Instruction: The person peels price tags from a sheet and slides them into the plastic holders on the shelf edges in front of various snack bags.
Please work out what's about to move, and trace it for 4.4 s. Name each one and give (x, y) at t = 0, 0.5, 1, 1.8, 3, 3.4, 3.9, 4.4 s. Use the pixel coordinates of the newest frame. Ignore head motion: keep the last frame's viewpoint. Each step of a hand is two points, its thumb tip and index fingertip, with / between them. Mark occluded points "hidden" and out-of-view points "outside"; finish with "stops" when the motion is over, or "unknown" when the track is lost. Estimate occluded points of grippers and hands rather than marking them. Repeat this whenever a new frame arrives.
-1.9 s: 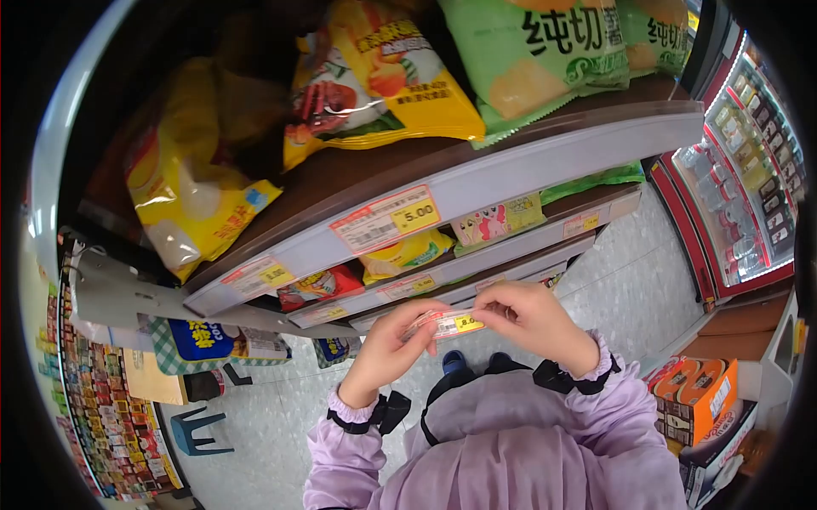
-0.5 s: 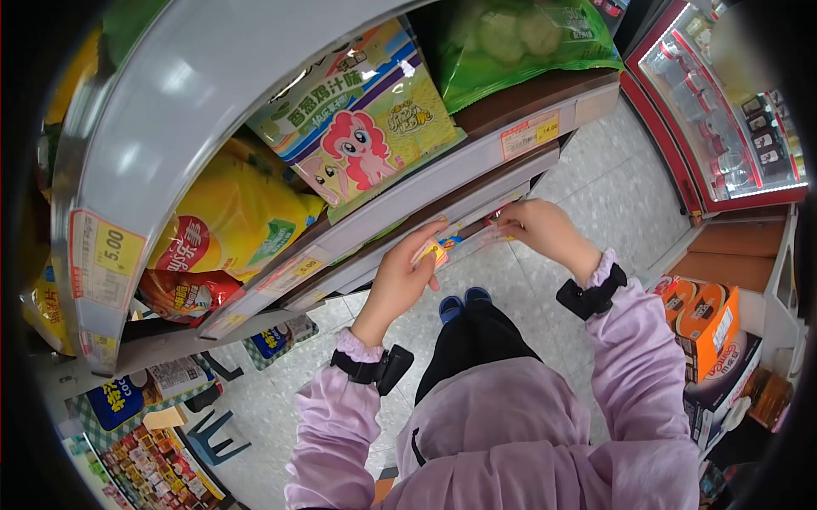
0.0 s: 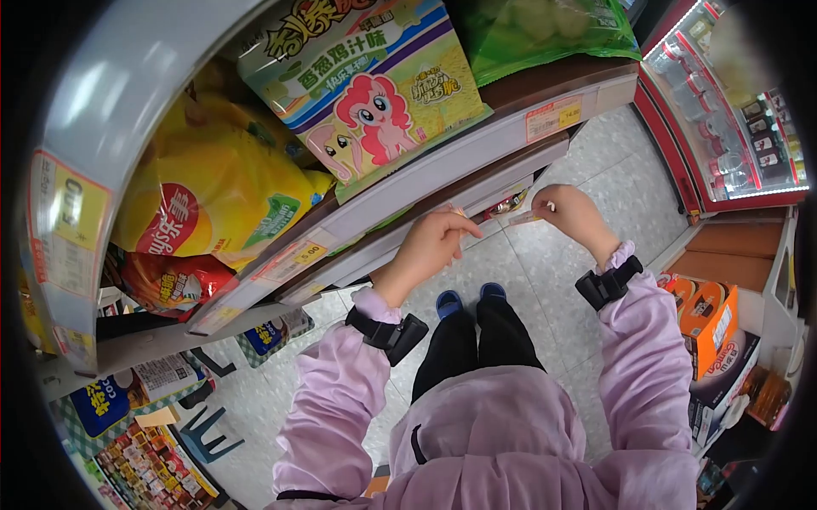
red and yellow price tag: (521, 218) (520, 176) (526, 166) (526, 166) (535, 162) (536, 163) (538, 163) (530, 168)
left hand: (459, 233)/(480, 227) (496, 188)/(493, 180) (512, 172)/(506, 171) (510, 167)/(506, 169) (512, 172)/(513, 169) (513, 170)/(514, 168) (517, 171)/(516, 169) (514, 193)/(520, 157)
right hand: (540, 215)/(539, 211) (542, 167)/(539, 164) (536, 158)/(532, 153) (537, 160)/(532, 153) (549, 155)/(544, 150) (547, 153)/(544, 150) (552, 157)/(543, 150) (544, 167)/(541, 161)

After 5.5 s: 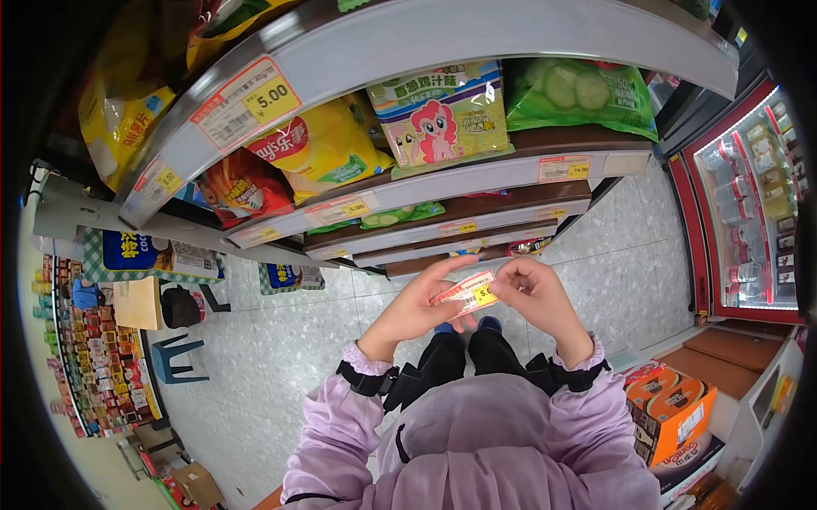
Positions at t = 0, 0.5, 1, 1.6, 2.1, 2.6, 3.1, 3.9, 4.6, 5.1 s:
stack of price tags: (465, 295) (439, 299) (432, 295) (420, 291) (390, 275) (388, 268) (392, 267) (409, 259) (444, 251) (431, 248)
red and yellow 5.00 price tag: (468, 293) (443, 298) (437, 295) (425, 290) (419, 274) (466, 241) (430, 261) (445, 255) hidden hidden
red and yellow 5.00 price tag: hidden hidden hidden hidden hidden (390, 268) (393, 267) (409, 259) (453, 252) (484, 239)
left hand: (463, 307)/(475, 258) (435, 309)/(449, 264) (429, 306)/(444, 264) (417, 302)/(432, 261) (386, 285)/(408, 249) (374, 275)/(395, 240) (378, 275)/(398, 237) (395, 268)/(411, 230) (440, 257)/(451, 232) (423, 249)/(439, 231)
right hand: (491, 288)/(497, 285) (466, 298)/(471, 296) (459, 296)/(461, 294) (444, 290)/(445, 292) (432, 277)/(432, 272) (481, 249)/(478, 239) (449, 262)/(442, 254) (454, 258)/(446, 241) (478, 247)/(480, 243) (504, 238)/(508, 212)

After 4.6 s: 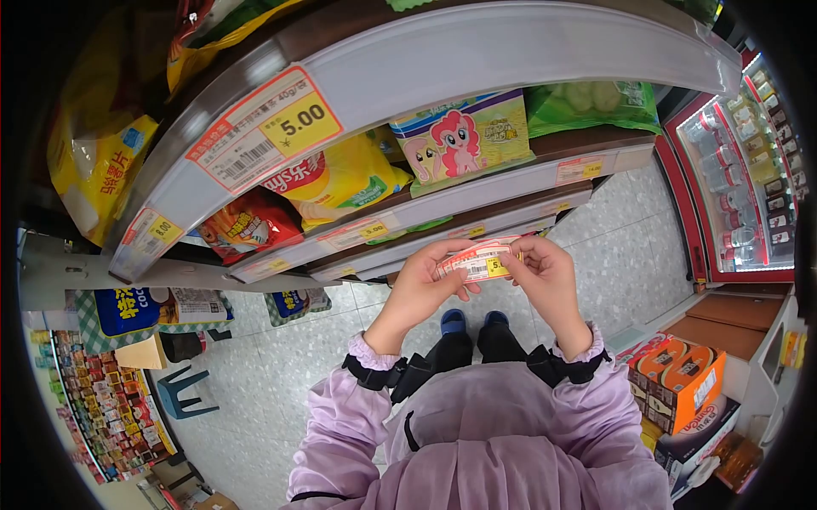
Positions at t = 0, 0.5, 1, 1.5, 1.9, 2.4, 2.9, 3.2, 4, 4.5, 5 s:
stack of price tags: (470, 264) (455, 262) (444, 256) (442, 289) (430, 277) (427, 277) (411, 274) (402, 272) (424, 275) (413, 283) (403, 291)
red and yellow 5.00 price tag: (479, 264) (508, 248) (485, 271) (472, 299) (458, 297) (454, 299) (453, 302) (446, 299) (449, 305) (433, 306) (425, 311)
left hand: (467, 271)/(474, 244) (449, 265)/(461, 244) (424, 282)/(450, 275) (422, 299)/(441, 298) (420, 307)/(434, 296) (431, 302)/(427, 297) (421, 310)/(416, 299) (408, 306)/(404, 296) (427, 303)/(425, 291) (412, 306)/(412, 297) (404, 310)/(405, 303)
right hand: (504, 257)/(504, 252) (529, 245)/(529, 218) (513, 258)/(509, 251) (495, 285)/(493, 276) (484, 286)/(482, 277) (479, 289)/(477, 279) (493, 287)/(490, 279) (484, 286)/(483, 267) (472, 300)/(473, 290) (448, 306)/(450, 297) (443, 308)/(444, 301)

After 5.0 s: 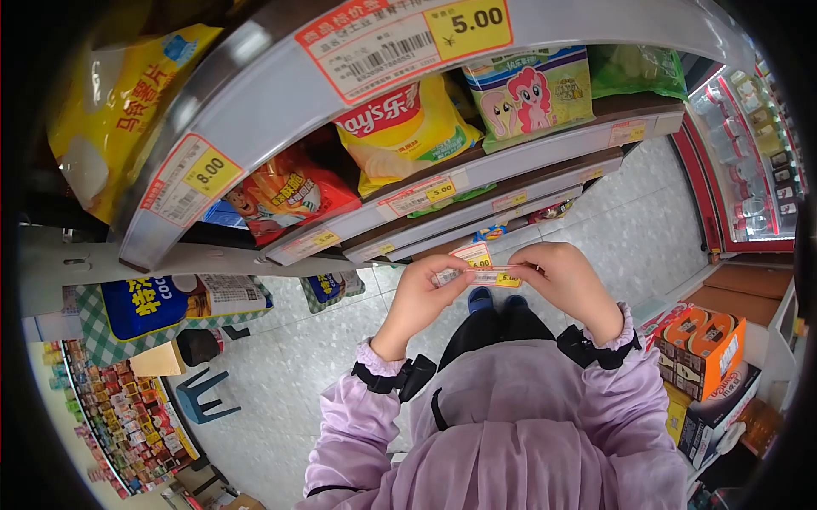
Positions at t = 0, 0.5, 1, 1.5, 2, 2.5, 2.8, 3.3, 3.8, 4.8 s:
stack of price tags: (468, 258) (493, 250) (518, 249) (494, 258) (431, 277) (401, 292) (402, 291) (387, 274) (393, 275) (356, 241)
red and yellow 5.00 price tag: (494, 277) (517, 268) (541, 265) (512, 274) (438, 297) (409, 310) (409, 309) (421, 298) (412, 297) (373, 250)
left hand: (472, 277)/(470, 271) (497, 269)/(493, 264) (522, 267)/(518, 262) (497, 275)/(494, 271) (421, 291)/(432, 277) (402, 311)/(413, 270) (401, 314)/(417, 270) (388, 285)/(402, 283) (406, 294)/(404, 288) (363, 254)/(360, 250)
right hand: (515, 270)/(514, 264) (540, 256)/(531, 252) (563, 255)/(555, 249) (522, 270)/(521, 262) (449, 288)/(449, 283) (416, 301)/(420, 297) (417, 300)/(419, 298) (429, 291)/(431, 289) (414, 289)/(418, 285) (405, 251)/(393, 241)

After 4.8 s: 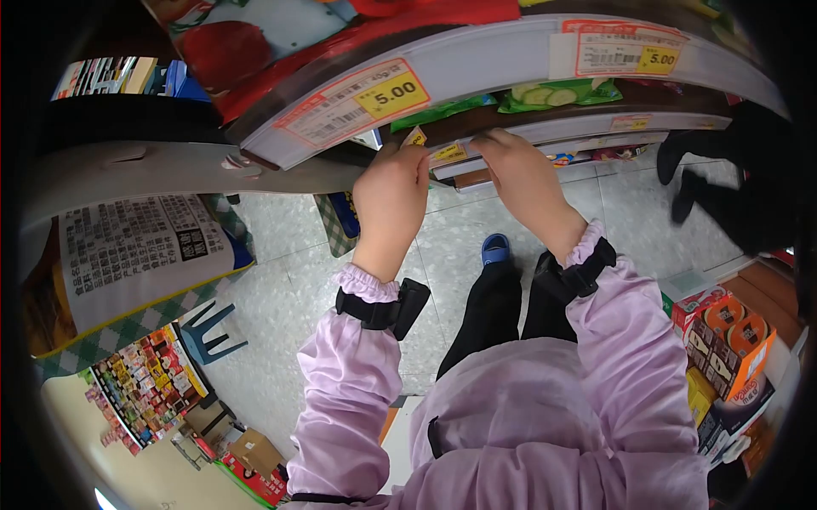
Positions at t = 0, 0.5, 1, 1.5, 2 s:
right hand: (492, 163)/(474, 145) (493, 163)/(480, 145) (492, 165)/(479, 146) (481, 157)/(472, 147) (470, 153)/(467, 148)

